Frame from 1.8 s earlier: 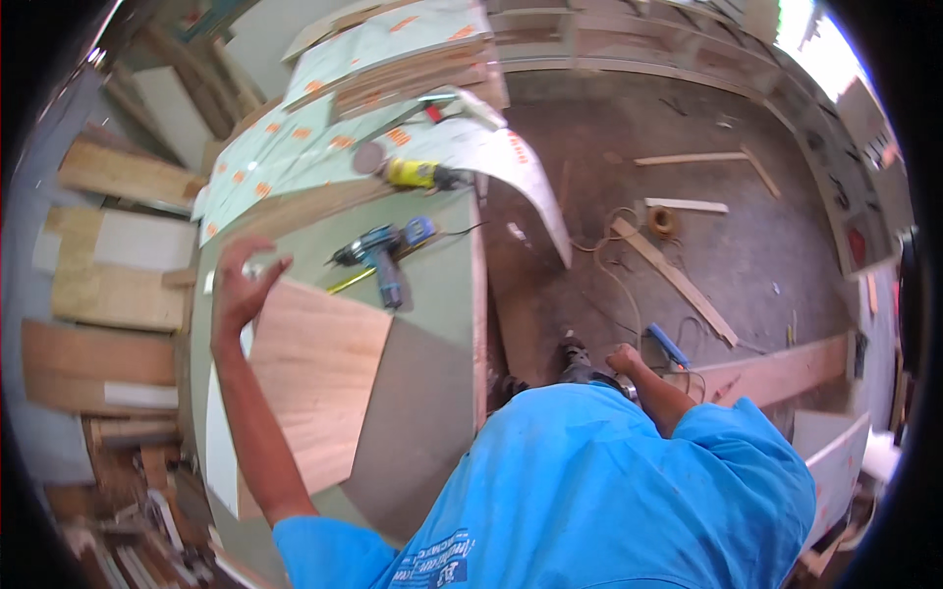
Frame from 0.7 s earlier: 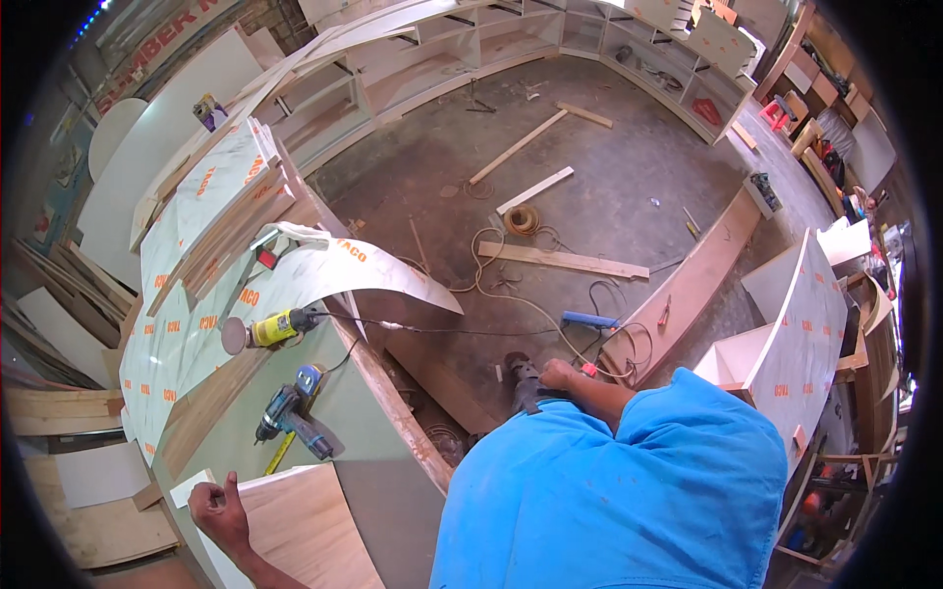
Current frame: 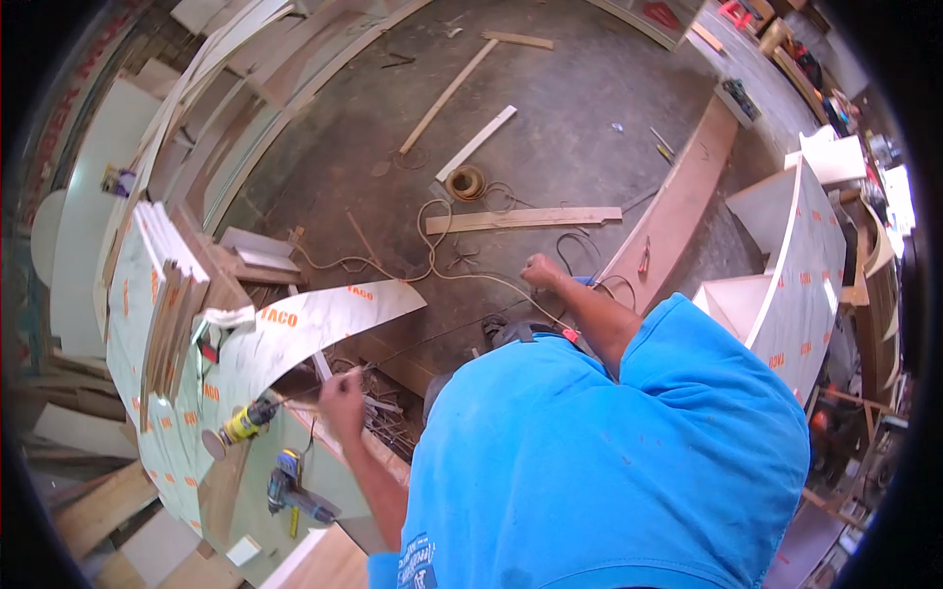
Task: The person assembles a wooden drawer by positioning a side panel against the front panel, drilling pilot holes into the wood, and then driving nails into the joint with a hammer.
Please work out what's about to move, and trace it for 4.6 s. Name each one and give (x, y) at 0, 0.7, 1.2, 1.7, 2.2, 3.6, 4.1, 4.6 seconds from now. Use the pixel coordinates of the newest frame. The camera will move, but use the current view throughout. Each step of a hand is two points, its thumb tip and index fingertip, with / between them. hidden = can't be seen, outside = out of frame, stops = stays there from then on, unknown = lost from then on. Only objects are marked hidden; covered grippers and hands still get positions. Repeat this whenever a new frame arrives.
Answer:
left hand: (354, 381)/(349, 384) (423, 325)/(417, 329) (447, 220)/(438, 235) (448, 136)/(439, 148) (474, 99)/(463, 112) (434, 26)/(434, 34) (409, 11)/(413, 17) outside
right hand: (525, 274)/(528, 274) (605, 359)/(611, 368) (596, 234)/(602, 238) (597, 165)/(601, 168) (619, 109)/(619, 109) outside outside outside

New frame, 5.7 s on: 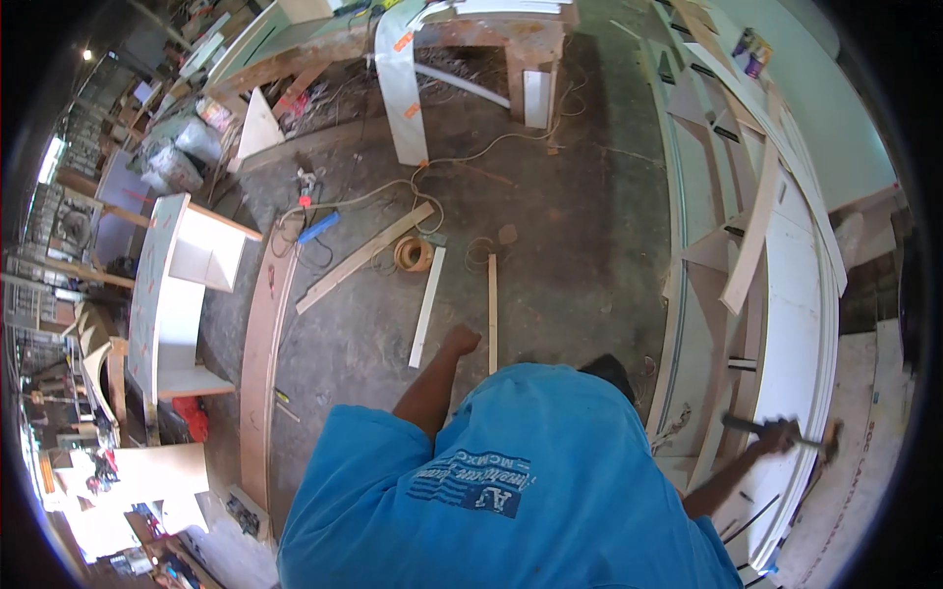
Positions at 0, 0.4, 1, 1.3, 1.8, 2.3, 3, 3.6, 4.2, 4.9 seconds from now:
white wooden drawer: (305, 9) (305, 9) (305, 9) (305, 9) (305, 9) (305, 9) (305, 9) outside stops
ball-peen hammer with black grip: (784, 434) (638, 277) (460, 131) (404, 96) (342, 67) (303, 41) outside outside stops
left hand: (476, 342)/(469, 344) (449, 372)/(438, 376) (369, 270)/(369, 274) (348, 245)/(347, 252) (297, 218)/(296, 224) (261, 164)/(267, 167) (260, 7)/(262, 11) outside outside outside
right hand: (791, 421)/(787, 422) (630, 251)/(634, 262) (460, 133)/(464, 143) (409, 104)/(411, 114) (354, 69)/(354, 76) (315, 38)/(313, 46) outside/(320, 1) outside outside outside

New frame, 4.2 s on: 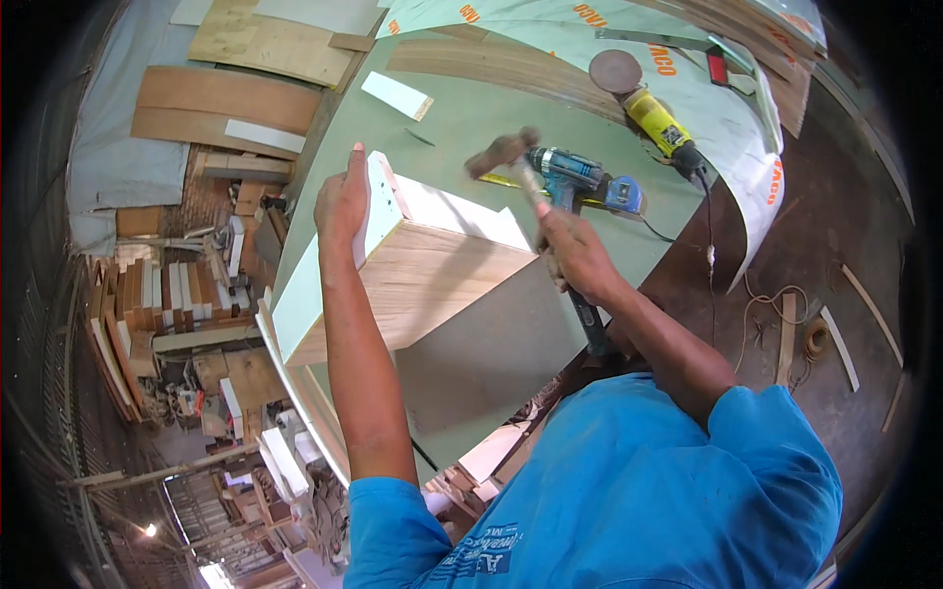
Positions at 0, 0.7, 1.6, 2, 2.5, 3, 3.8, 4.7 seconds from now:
white wooden drawer: (401, 258) (393, 260) (391, 269) (389, 266) (388, 268) (393, 272) (390, 273) (379, 272)
ball-peen hammer with black grip: (554, 236) (505, 254) (524, 230) (515, 226) (523, 241) (559, 261) (555, 283) (498, 273)
left hand: (355, 147)/(358, 183) (355, 141)/(354, 186) (355, 147)/(348, 190) (354, 148)/(349, 190) (350, 148)/(344, 192) (347, 150)/(339, 195) stops
right hand: (541, 206)/(542, 249) (489, 235)/(500, 272) (507, 213)/(512, 258) (490, 205)/(500, 242) (508, 217)/(517, 255) (540, 242)/(542, 277) (538, 260)/(540, 290) (478, 253)/(494, 280)

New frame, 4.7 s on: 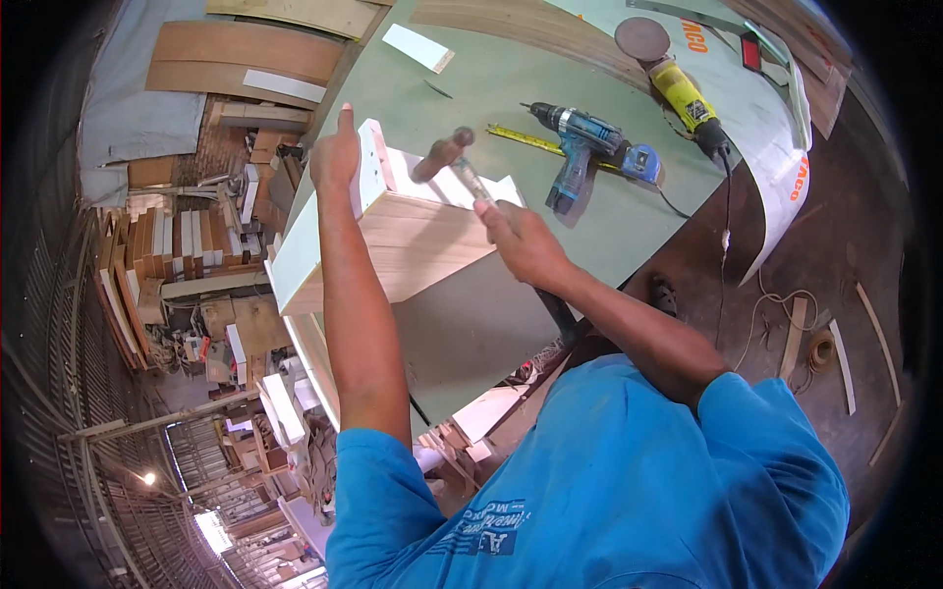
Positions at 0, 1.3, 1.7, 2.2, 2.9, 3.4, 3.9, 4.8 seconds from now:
ball-peen hammer with black grip: (501, 228) (492, 232) (536, 221) (562, 240) (534, 251) (480, 219) (479, 246) (551, 259)
right hand: (481, 205)/(496, 235) (471, 208)/(487, 237) (509, 207)/(516, 239) (540, 219)/(542, 249) (519, 224)/(530, 253) (453, 197)/(472, 222) (467, 223)/(482, 245) (530, 236)/(540, 262)

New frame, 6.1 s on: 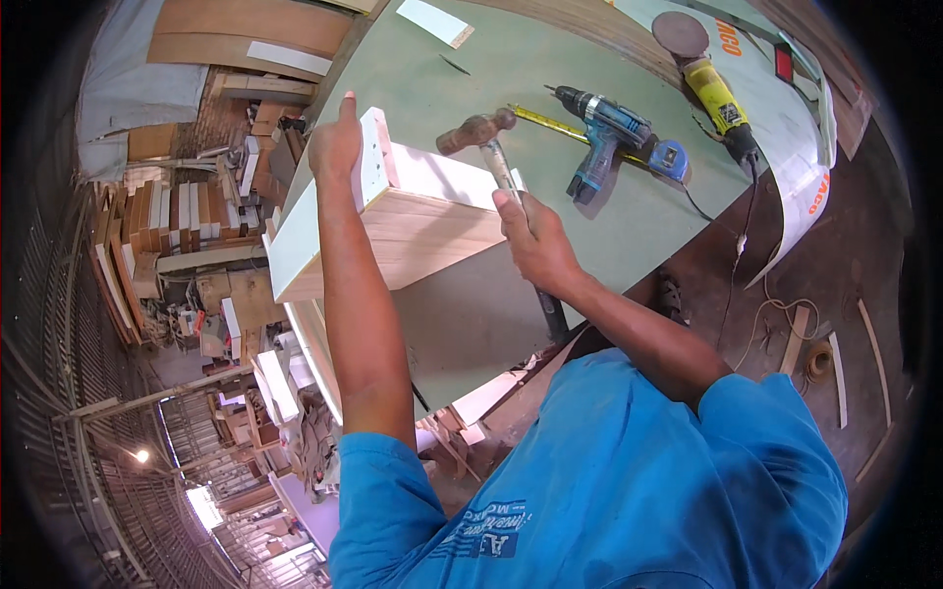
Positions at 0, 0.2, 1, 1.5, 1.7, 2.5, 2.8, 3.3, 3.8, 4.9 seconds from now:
white wooden drawer: hidden hidden (400, 254) (450, 320) (466, 317) (478, 313) stops
ball-peen hammer with black grip: (516, 214) (500, 233) (615, 226) (657, 263) (656, 271) (682, 308) (661, 329) (640, 359) (632, 371) (606, 263)
left hand: (349, 94)/(335, 134) (349, 96)/(339, 137) (340, 151)/(354, 200) (443, 368)/(463, 391) (491, 373)/(504, 391) (543, 366)/(544, 374) (563, 375)/(541, 367) (561, 384)/(554, 363) stops
right hand: (489, 207)/(502, 232) (483, 213)/(501, 238) (598, 198)/(607, 228) (646, 255)/(664, 270) (648, 267)/(666, 277) (677, 307)/(692, 318) (667, 322)/(673, 334) (648, 347)/(649, 354) (639, 359)/(640, 365) (584, 352)/(589, 343)

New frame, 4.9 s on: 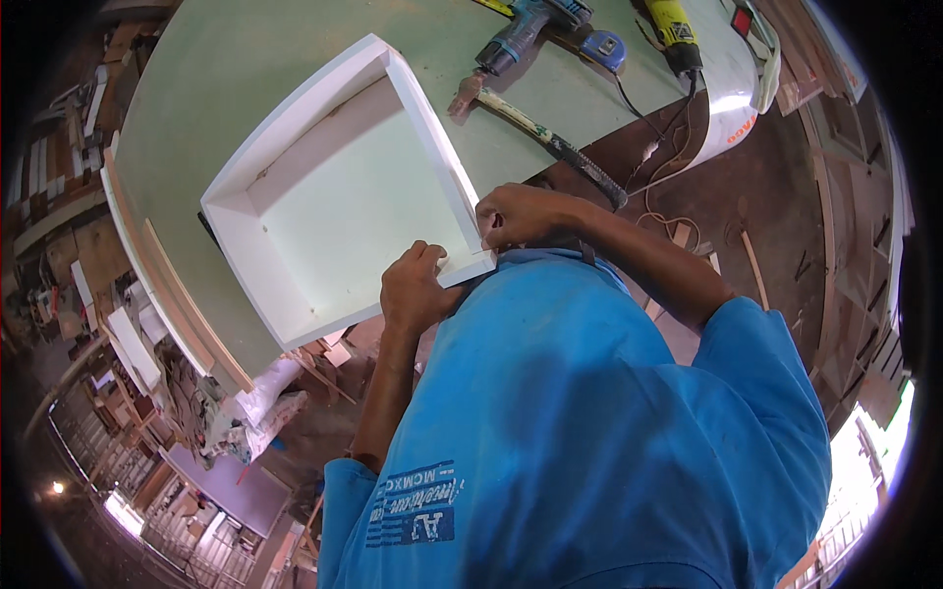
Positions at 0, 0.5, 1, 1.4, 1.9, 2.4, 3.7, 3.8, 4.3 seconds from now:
white wooden drawer: (345, 199) (340, 199) (342, 196) (345, 194) (359, 196) (367, 204) (341, 206) stops
ball-peen hammer with black grip: (539, 135) (539, 135) (539, 135) (538, 133) (562, 250) (532, 279) (543, 146) stops
left hand: (463, 281)/(442, 257) (460, 284)/(440, 256) (459, 283)/(441, 261) (459, 285)/(440, 263) (463, 276)/(443, 260) (468, 272)/(442, 268) (447, 248)/(429, 267) stops
right hand: (490, 242)/(493, 232) (488, 248)/(493, 232) (505, 185)/(507, 169) (545, 154)/(550, 124) (558, 244)/(547, 244) (529, 269)/(520, 262) (488, 244)/(500, 231) (489, 245)/(496, 230) (498, 231)/(486, 219)

